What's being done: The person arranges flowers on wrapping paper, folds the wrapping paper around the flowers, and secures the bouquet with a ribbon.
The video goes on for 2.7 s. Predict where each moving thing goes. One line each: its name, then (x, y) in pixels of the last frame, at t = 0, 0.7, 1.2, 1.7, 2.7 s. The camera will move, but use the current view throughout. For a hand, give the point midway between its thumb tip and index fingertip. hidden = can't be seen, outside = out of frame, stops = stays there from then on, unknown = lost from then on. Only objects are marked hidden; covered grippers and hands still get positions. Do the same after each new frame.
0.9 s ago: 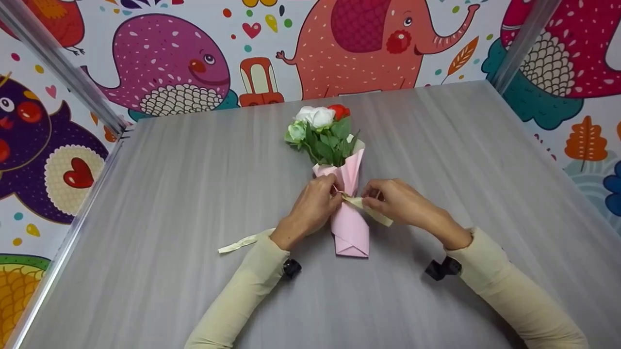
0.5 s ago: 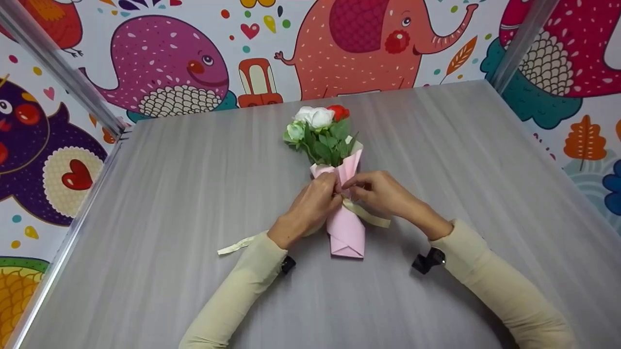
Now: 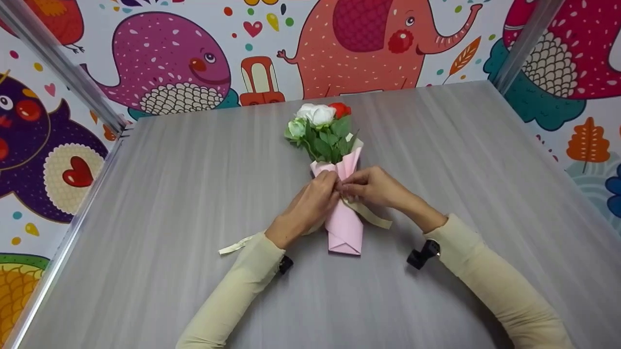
right hand: (341, 195) (343, 196) (342, 199) (354, 193) unknown

